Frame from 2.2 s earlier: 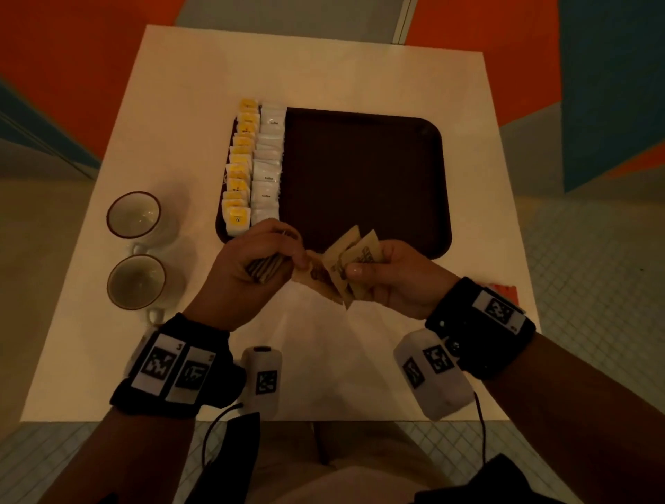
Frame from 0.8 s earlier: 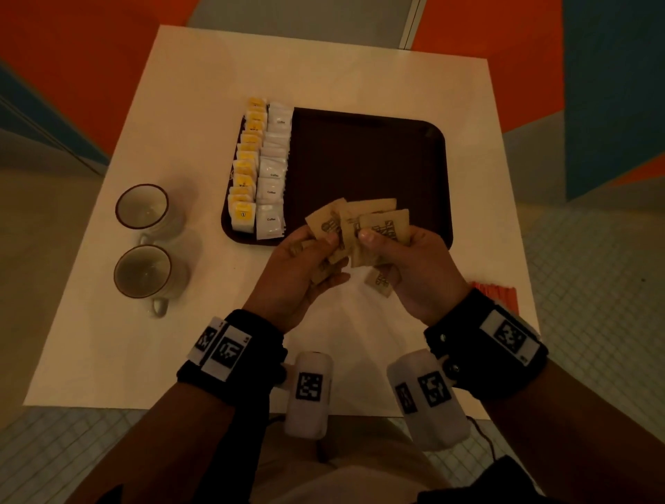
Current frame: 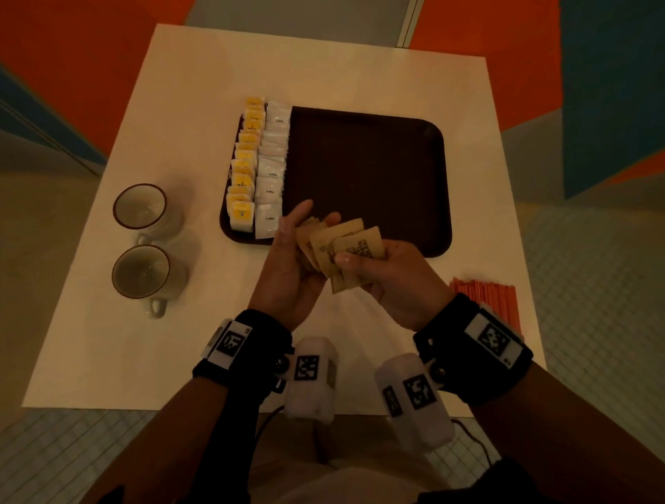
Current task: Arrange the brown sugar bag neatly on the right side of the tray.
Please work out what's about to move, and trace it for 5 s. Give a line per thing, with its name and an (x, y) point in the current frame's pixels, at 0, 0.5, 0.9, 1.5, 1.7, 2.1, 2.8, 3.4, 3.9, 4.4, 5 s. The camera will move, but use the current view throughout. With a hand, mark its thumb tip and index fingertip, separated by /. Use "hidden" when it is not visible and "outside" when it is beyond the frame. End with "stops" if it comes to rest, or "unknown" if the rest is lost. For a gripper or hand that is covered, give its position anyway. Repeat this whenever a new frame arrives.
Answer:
bunch of brown sugar packets: (338, 249) (340, 247) (334, 236) (338, 250) (346, 273) (314, 262) (329, 245) (328, 241) (324, 244) (312, 238) (309, 267)
left hand: (286, 214)/(312, 203) (311, 229)/(314, 220) (323, 233)/(327, 235) (311, 223)/(346, 240) (328, 231)/(368, 257) (318, 258)/(330, 235) (326, 236)/(332, 225) (332, 241)/(340, 228) (316, 233)/(319, 223) (319, 229)/(315, 205) (315, 257)/(319, 234)
right hand: (339, 257)/(329, 247) (356, 243)/(342, 236) (352, 233)/(344, 228) (359, 243)/(357, 244) (352, 264)/(355, 258) (368, 240)/(354, 223) (359, 217)/(348, 201) (350, 223)/(345, 215) (355, 219)/(350, 222) (337, 231)/(330, 228) (372, 246)/(358, 246)

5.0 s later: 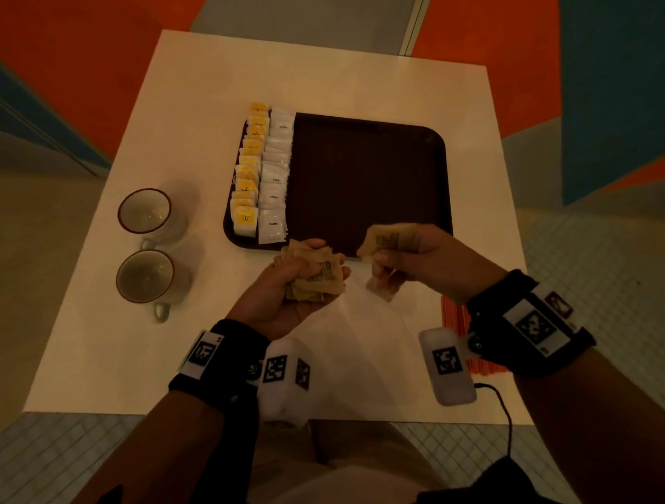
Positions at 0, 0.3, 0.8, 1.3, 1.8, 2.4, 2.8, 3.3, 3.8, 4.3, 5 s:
bunch of brown sugar packets: (314, 273) (324, 281) (322, 283) (329, 283) (332, 285) (324, 291) (325, 267) (332, 256) (328, 257) (323, 262) (293, 299)
left hand: (319, 264)/(324, 241) (321, 265)/(333, 254) (331, 268)/(336, 260) (302, 246)/(357, 256) (352, 294)/(332, 242) (313, 243)/(341, 244) (347, 279)/(338, 229) (336, 265)/(354, 239) (340, 254)/(349, 234) (346, 271)/(338, 222) (297, 293)/(311, 267)
right hand: (376, 253)/(362, 254) (352, 287)/(377, 306) (328, 281)/(340, 257) (317, 308)/(311, 245) (319, 315)/(309, 269) (312, 306)/(307, 261) (310, 297)/(309, 253) (297, 282)/(312, 233) (302, 278)/(310, 236) (305, 285)/(315, 249) (370, 286)/(393, 272)

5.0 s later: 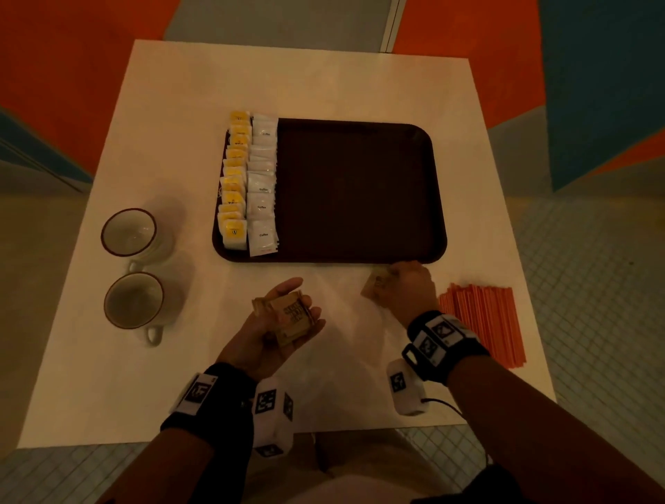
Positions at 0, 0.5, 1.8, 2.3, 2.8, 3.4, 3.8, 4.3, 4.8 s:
bunch of brown sugar packets: (287, 316) (292, 301) (303, 228) (299, 153) (299, 135) (293, 145) (293, 154) (296, 150) (291, 154)
single brown sugar packet: (374, 287) (339, 293) hidden hidden hidden hidden hidden hidden hidden
left hand: (290, 312)/(304, 281) (299, 299)/(311, 264) (319, 236)/(320, 219) (303, 147)/(313, 141) (295, 130)/(288, 118) (282, 131)/(283, 125) (280, 131)/(284, 124) (288, 163)/(296, 145) (280, 197)/(291, 186)
right hand: (365, 292)/(388, 276) (338, 278)/(338, 268) (306, 249)/(298, 213) (301, 182)/(292, 145) (301, 157)/(298, 128) (292, 172)/(286, 125) (298, 190)/(286, 139) (309, 166)/(310, 149) (295, 184)/(297, 157)

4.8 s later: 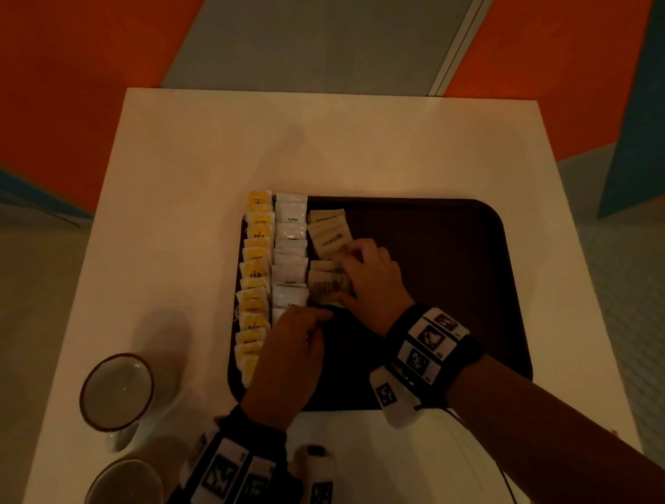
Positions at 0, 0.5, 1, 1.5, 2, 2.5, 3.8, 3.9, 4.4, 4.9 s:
bunch of brown sugar packets: (329, 258) (338, 265) (336, 272) (336, 274) (334, 276) (333, 276) hidden hidden hidden hidden
left hand: (318, 327)/(333, 310) (328, 286)/(317, 241) (318, 274)/(318, 241) (320, 267)/(323, 233) (304, 249)/(309, 229) (309, 248)/(313, 230) unknown
right hand: (334, 294)/(335, 254) (359, 286)/(355, 247) (359, 287)/(368, 287) (358, 277)/(354, 265) (355, 265)/(352, 253) (354, 249)/(349, 232) unknown

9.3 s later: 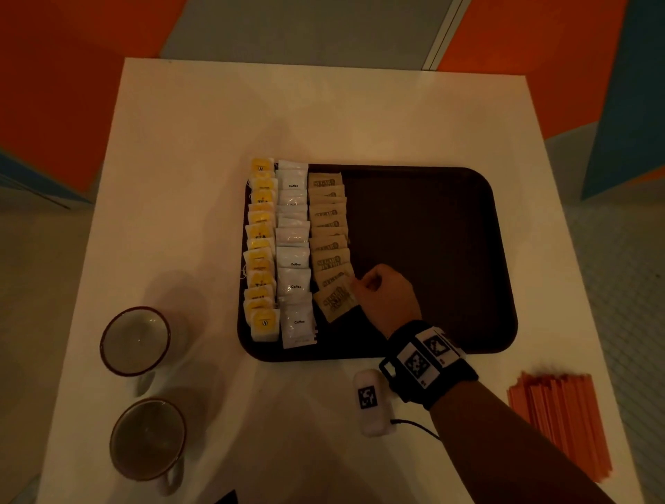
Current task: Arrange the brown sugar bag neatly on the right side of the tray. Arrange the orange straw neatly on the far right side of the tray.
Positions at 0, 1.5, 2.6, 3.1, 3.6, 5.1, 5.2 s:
bundle of orange straws: (563, 421) (563, 421) (563, 421) hidden hidden hidden (442, 427)

